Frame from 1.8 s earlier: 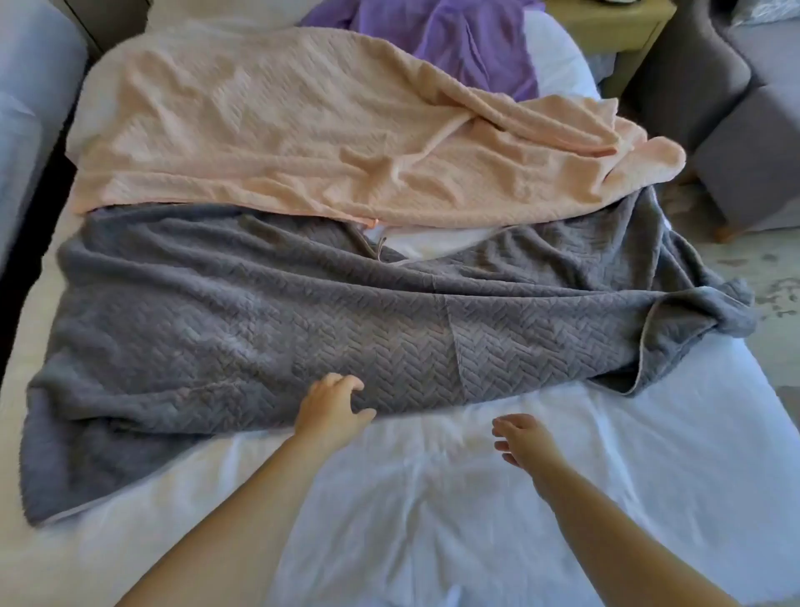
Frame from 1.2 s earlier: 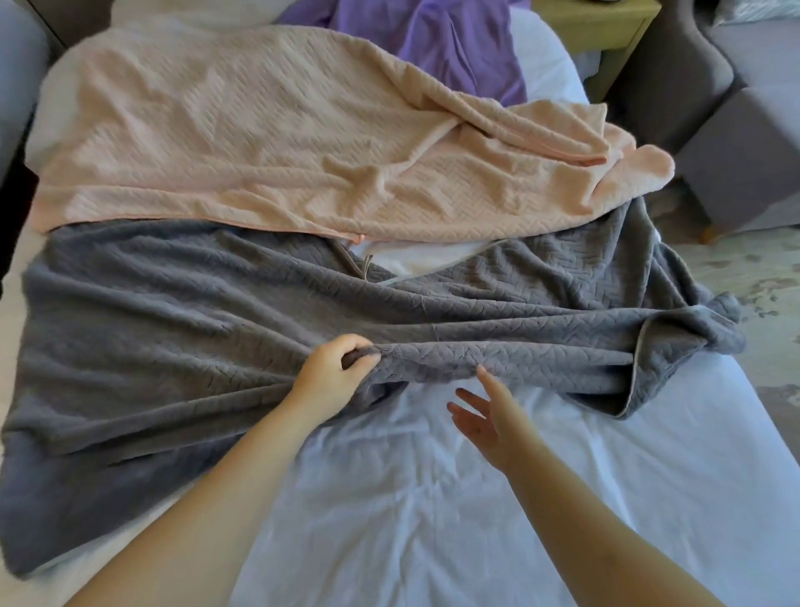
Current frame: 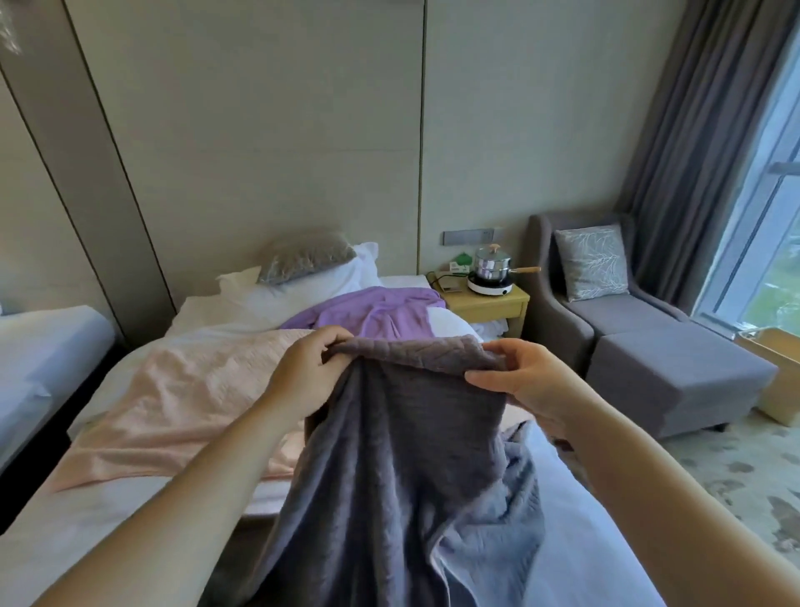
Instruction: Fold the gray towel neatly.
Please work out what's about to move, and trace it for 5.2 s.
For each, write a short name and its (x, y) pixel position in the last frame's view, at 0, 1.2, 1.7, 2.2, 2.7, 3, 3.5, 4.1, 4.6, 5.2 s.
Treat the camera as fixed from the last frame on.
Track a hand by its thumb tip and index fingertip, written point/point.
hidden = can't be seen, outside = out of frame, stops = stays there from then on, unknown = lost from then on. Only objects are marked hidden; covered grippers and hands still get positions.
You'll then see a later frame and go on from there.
gray herringbone towel: (406, 476) (357, 487) (364, 480) (338, 446) (334, 452) (328, 455) (323, 458) (340, 489) (332, 451) (335, 452)
left hand: (350, 349)/(364, 345) (320, 344)/(339, 329) (352, 330)/(364, 321) (306, 217)/(315, 205) (310, 259)/(321, 251) (321, 256)/(329, 251) (310, 246)/(315, 243) (321, 323)/(331, 311) (317, 242)/(318, 259) (307, 335)/(300, 322)
right hand: (464, 379)/(467, 356) (364, 388)/(358, 392) (361, 347)/(348, 325) (369, 376)/(378, 385) (344, 328)/(343, 325) (351, 324)/(350, 320) (326, 392)/(338, 385) (336, 344)/(334, 351) (355, 400)/(368, 404) (378, 327)/(376, 338)

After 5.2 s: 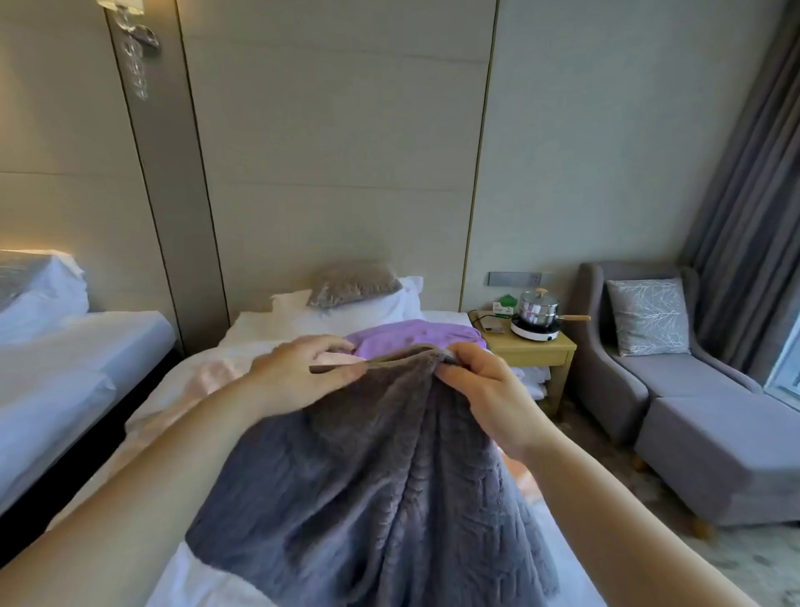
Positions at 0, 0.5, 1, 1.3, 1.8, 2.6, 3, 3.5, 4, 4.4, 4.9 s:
gray herringbone towel: (381, 482) (405, 498) (386, 486) (379, 483) (373, 457) (401, 503) (387, 498) (398, 486) (384, 484) (393, 481) (381, 477)
left hand: (370, 363)/(361, 349) (428, 363)/(443, 360) (393, 339)/(413, 332) (385, 330)/(405, 324) (325, 274)/(343, 266) (415, 406)/(418, 386) (400, 373)/(406, 369) (368, 371)/(391, 375) (375, 395)/(369, 390) (400, 364)/(399, 355) (398, 340)/(407, 344)
right hand: (436, 363)/(433, 374) (464, 370)/(448, 383) (437, 390)/(446, 387) (439, 401)/(423, 400) (453, 404)/(447, 389) (409, 391)/(405, 388) (453, 403)/(463, 393) (441, 418)/(451, 404) (447, 363)/(454, 350) (433, 389)/(440, 376) (414, 382)/(421, 372)

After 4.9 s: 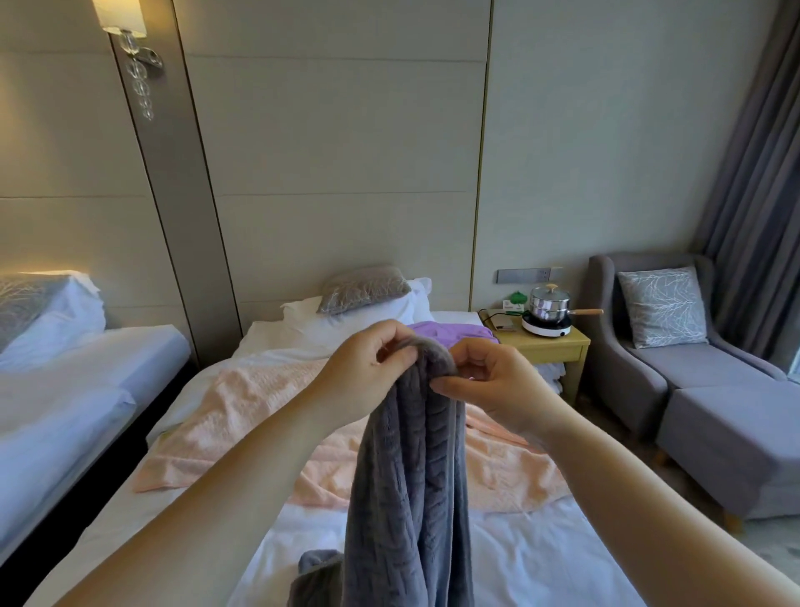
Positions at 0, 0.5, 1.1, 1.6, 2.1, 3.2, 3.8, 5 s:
gray herringbone towel: (406, 482) (380, 465) (385, 475) (385, 505) (384, 508) outside outside (383, 465)
left hand: (415, 345)/(425, 348) (347, 299)/(370, 309) (402, 295)/(404, 296) (414, 374)/(391, 343) (411, 390)/(405, 386) (279, 547)/(265, 549) outside (253, 527)/(249, 525)
right hand: (433, 386)/(439, 376) (439, 351)/(437, 362) (428, 429)/(425, 417) (413, 404)/(417, 399) (432, 439)/(437, 421) (455, 593)/(466, 605) outside (465, 526)/(463, 527)

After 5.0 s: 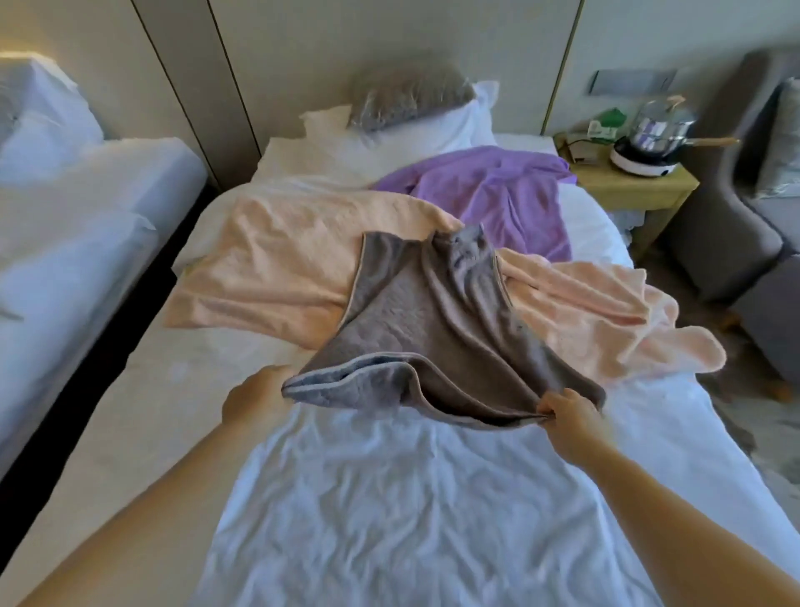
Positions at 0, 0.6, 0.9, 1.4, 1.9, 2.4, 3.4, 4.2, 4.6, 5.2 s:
gray herringbone towel: (438, 332) (429, 402) (419, 402) (410, 403) (362, 428) (364, 435) (423, 470) (430, 462) (387, 472) (370, 469)
left hand: (287, 395)/(281, 396) (250, 529)/(262, 510) (254, 534)/(237, 521) (294, 472)/(295, 478) (156, 531)/(156, 542) (220, 512)/(219, 496) outside/(517, 594) (247, 580)/(238, 587) (230, 525)/(233, 549) (206, 588)/(212, 572)
right hand: (541, 415)/(538, 415) (550, 525)/(536, 512) (472, 546)/(477, 520) (344, 522)/(357, 474) (270, 559)/(266, 545) (376, 532)/(382, 511) outside outside/(351, 596) outside/(269, 578) (255, 526)/(247, 534)

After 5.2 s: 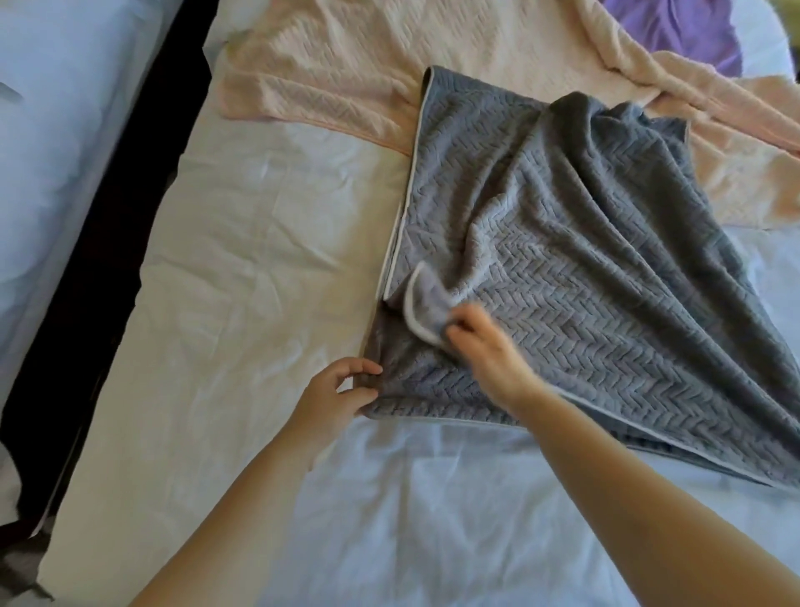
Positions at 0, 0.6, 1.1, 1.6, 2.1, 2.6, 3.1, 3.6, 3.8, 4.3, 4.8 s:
gray herringbone towel: (581, 275) (564, 293) (556, 282) (537, 250) (521, 213) (514, 228) (506, 232) (512, 222) (531, 208) (542, 203) (563, 221)
left hand: (371, 391)/(379, 376) (390, 352)/(374, 352) (407, 220)/(391, 226) (446, 100)/(431, 94) (420, 32)/(410, 52) (403, 61)/(399, 61) (387, 54)/(372, 50) (538, 95)/(534, 90) (556, 52)/(551, 53) (596, 166)/(595, 147) (646, 261)/(647, 233)
right hand: (444, 328)/(438, 335) (437, 348)/(431, 345) (474, 227)/(469, 223) (519, 127)/(519, 116) (568, 77)/(564, 83) (553, 91)/(547, 81) (593, 61)/(588, 64) (697, 125)/(698, 123) (767, 60)/(766, 61) (655, 175)/(655, 155) (736, 291)/(739, 270)

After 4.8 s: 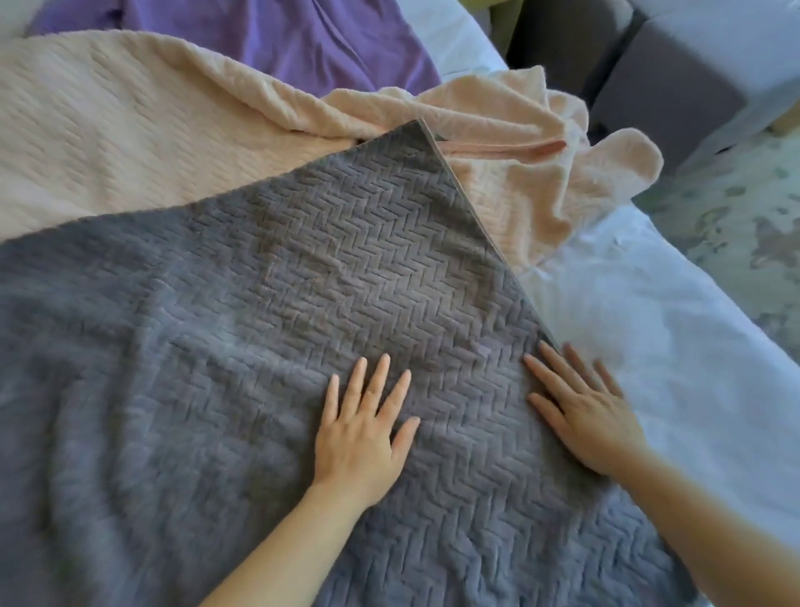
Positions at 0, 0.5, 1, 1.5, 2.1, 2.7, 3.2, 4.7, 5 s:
gray herringbone towel: (288, 407) (310, 515) (341, 518) (277, 578) outside (482, 461) (483, 454) (450, 444) (450, 433)
left hand: (413, 414)/(402, 362) outside/(516, 592) outside outside outside outside outside (448, 519)/(403, 474) (404, 487)/(380, 464)
right hand: (534, 394)/(528, 349) (682, 545)/(704, 575) outside/(528, 601) outside outside (687, 562)/(679, 582) (676, 558)/(689, 578) (510, 419)/(508, 391) (520, 368)/(527, 363)

